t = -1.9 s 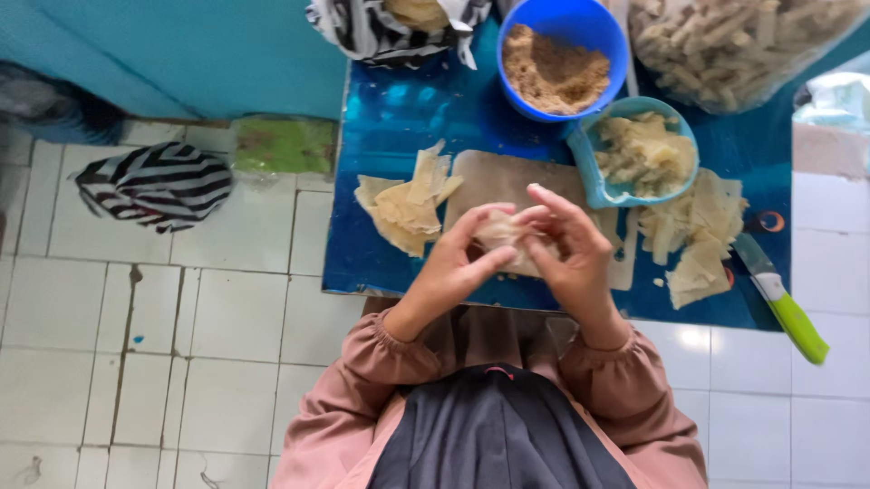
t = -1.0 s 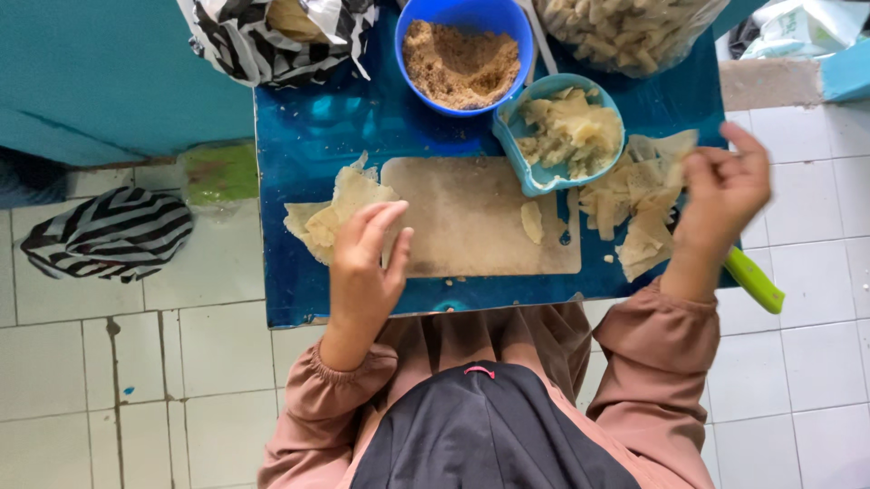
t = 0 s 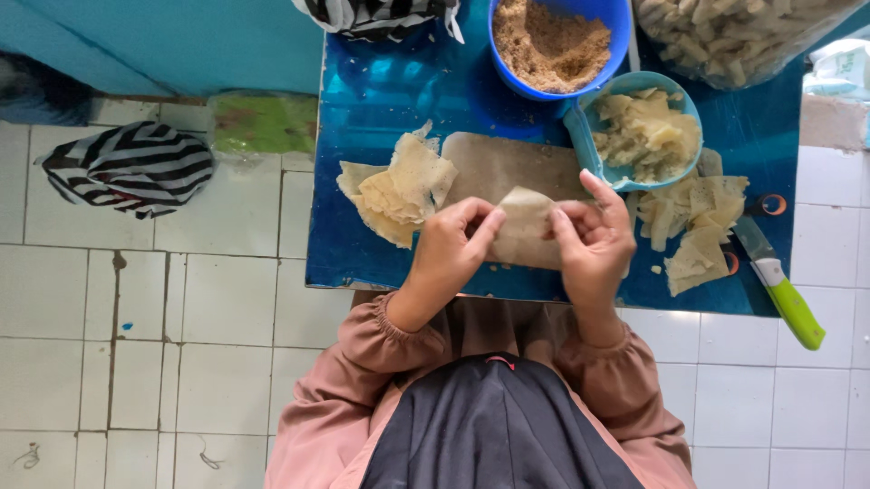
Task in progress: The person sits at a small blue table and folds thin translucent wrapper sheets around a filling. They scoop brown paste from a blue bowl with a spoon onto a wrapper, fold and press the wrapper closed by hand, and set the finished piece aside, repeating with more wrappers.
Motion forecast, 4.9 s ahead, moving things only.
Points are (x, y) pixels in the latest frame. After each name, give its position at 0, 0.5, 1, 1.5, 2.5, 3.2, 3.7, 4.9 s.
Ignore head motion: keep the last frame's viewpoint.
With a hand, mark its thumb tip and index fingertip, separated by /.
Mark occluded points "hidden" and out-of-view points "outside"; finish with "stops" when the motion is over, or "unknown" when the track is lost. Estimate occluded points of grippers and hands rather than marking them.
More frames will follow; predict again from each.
triangular wrapper sheet: (525, 217) (515, 199) stops
small wrapper patch: hidden hidden (583, 253) (538, 258) (516, 205) (516, 205) (516, 205) hidden
left hand: (497, 215)/(494, 220) (495, 196)/(480, 165) (553, 249)/(566, 210) (522, 248)/(529, 225) (486, 197)/(486, 194) (496, 205)/(476, 192) (491, 199)/(472, 177) (485, 220)/(483, 218)
right hand: (553, 210)/(581, 171) (668, 220)/(706, 195) (620, 252)/(616, 215) (558, 233)/(546, 208) (627, 199)/(642, 174) (601, 184)/(605, 186) (604, 205)/(634, 187) (541, 209)/(504, 166)

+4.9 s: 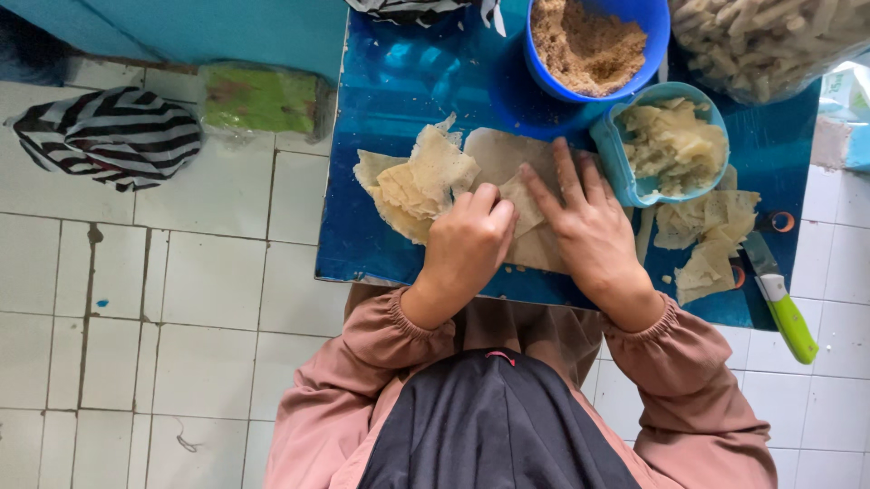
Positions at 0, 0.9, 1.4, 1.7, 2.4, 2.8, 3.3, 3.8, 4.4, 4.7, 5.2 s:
white plastic spoon: (665, 65) (665, 65) (659, 66) (656, 67) (646, 68) (617, 20) (659, 35) (666, 59) (590, 207) (577, 224) (586, 209)
left hand: (503, 221)/(501, 219) (511, 200)/(501, 183) (516, 204)/(505, 186) (517, 204)/(506, 180) (523, 204)/(498, 192) (518, 196)/(503, 192) (515, 198)/(503, 196) (518, 203)/(502, 200) (514, 208)/(508, 201) (514, 208)/(509, 197) (520, 205)/(516, 200)
right hand: (560, 212)/(527, 167) (607, 183)/(643, 169) (662, 43)/(679, 47) (652, 46)/(667, 42) (676, 78)/(677, 75) (630, 7)/(621, 8) (737, 15)/(704, 21) (741, 46)/(709, 50) (671, 220)/(638, 213) (626, 251)/(611, 238) (664, 222)/(639, 214)

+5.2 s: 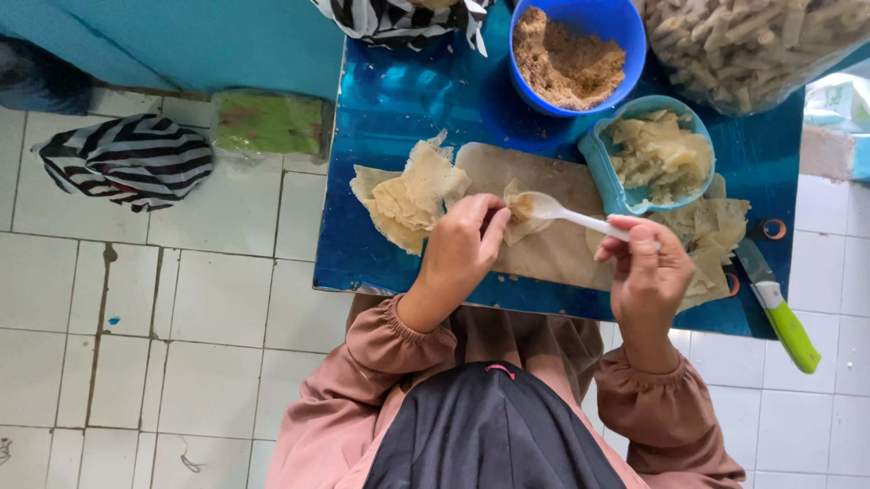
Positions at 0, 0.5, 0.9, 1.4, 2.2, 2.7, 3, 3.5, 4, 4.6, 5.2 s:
white plastic spoon: (572, 217) (611, 68) (592, 69) stops
triangular wrapper sheet: (522, 215) (522, 215) (524, 207) (524, 207) (518, 201) (519, 202) (520, 200) (515, 200) (519, 202) (524, 187) (506, 171)
left hand: (503, 213)/(499, 207) (508, 213)/(505, 209) (515, 211)/(511, 206) (516, 216)/(512, 210) (509, 229)/(512, 220) (513, 214)/(508, 210) (510, 224)/(504, 220) (510, 199)/(505, 192) (509, 208)/(505, 204) (514, 196)/(524, 176) (486, 194)/(492, 146)
right hand: (642, 226)/(619, 219) (632, 76)/(660, 31) (540, 208)/(552, 198) (550, 207)/(550, 189) (531, 218)/(533, 210) (525, 218)/(532, 213) (528, 226)/(529, 213) (524, 208)/(525, 202) (526, 218)/(527, 200) (528, 204)/(527, 189) (522, 190)/(518, 162)

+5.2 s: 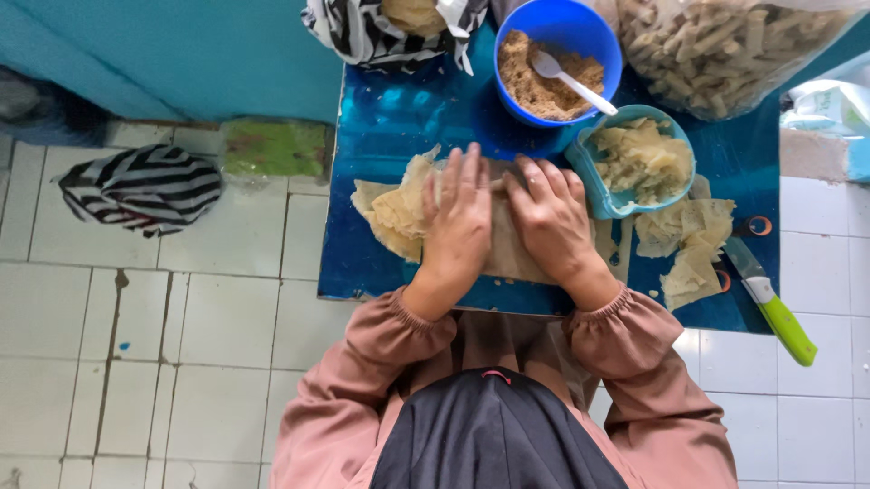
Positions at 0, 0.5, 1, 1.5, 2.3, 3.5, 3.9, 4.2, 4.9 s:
pale triangular wrapper sheet: hidden hidden hidden (746, 228) (682, 254) (530, 238) (567, 222) (638, 217) (552, 235)
small torn wrapper scrap: hidden hidden hidden hidden hidden (513, 222) (489, 226) (505, 221) (546, 211)
left hand: (480, 203)/(482, 158) (446, 223)/(425, 177) (493, 235)/(498, 195) (511, 255)/(522, 223) (561, 279)/(576, 270) (510, 238)/(513, 230) (506, 225)/(500, 215) (565, 234)/(572, 184) (534, 263)/(541, 235)
right hand: (513, 197)/(507, 171) outside (737, 219)/(737, 225) (765, 216)/(757, 206) (704, 254)/(728, 246) (546, 234)/(538, 231) (589, 218)/(601, 212) (658, 223)/(670, 227) (551, 257)/(559, 249)

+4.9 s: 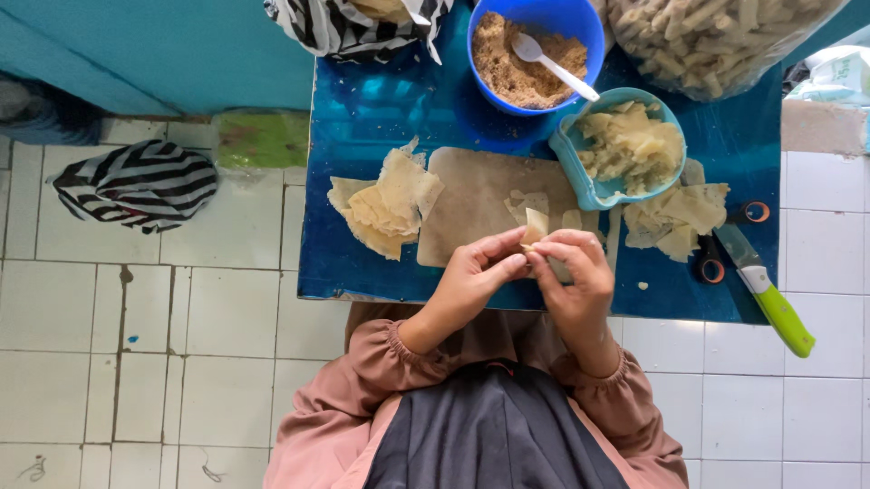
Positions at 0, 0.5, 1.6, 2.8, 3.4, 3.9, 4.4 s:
pale triangular wrapper sheet: (534, 228) (514, 232) (508, 250) (533, 247) (587, 230) (498, 241) (488, 223)
thin yellowish wrapper sheet: hidden hidden hidden (498, 234) (411, 175) stops
left hand: (517, 256)/(526, 227) (508, 257)/(515, 245) (506, 259)/(504, 250) (469, 223)/(477, 204) (484, 227)/(482, 190) (493, 240)/(508, 219) (477, 232)/(473, 195)
right hand: (532, 252)/(539, 244) (536, 255)/(527, 252) (528, 248)/(525, 254) (593, 238)/(583, 227) (587, 257)/(603, 232) (522, 239)/(517, 215) (542, 222)/(538, 205)

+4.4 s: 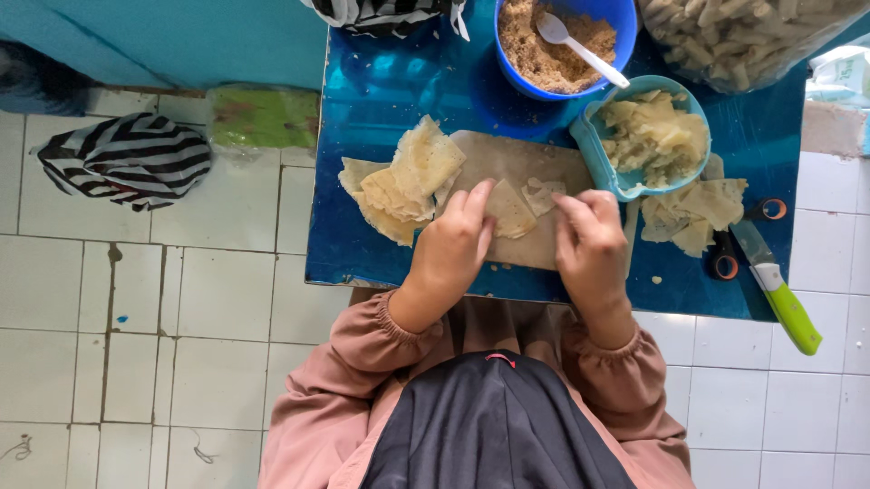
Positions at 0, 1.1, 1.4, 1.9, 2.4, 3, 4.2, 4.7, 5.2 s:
small torn wrapper scrap: (542, 196) (498, 254) (492, 223) (504, 218) hidden hidden hidden hidden hidden
tiny wrapper scrap: hidden hidden hidden (561, 200) (561, 200) (561, 200) (561, 200) (537, 225) (490, 239)
left hand: (492, 220)/(490, 181) (484, 259)/(486, 242) (482, 217)/(485, 203) (478, 239)/(487, 216) (496, 244)/(506, 218) (467, 248)/(468, 225) (469, 243)/(469, 211) (497, 241)/(502, 207) (480, 234)/(476, 223)
right hand: (561, 211)/(557, 194) (501, 263)/(506, 239) (508, 222)/(508, 215) (570, 214)/(580, 177) (610, 196)/(622, 187) (539, 234)/(507, 198) (580, 219)/(574, 184) (557, 226)/(576, 184) (503, 233)/(526, 179)

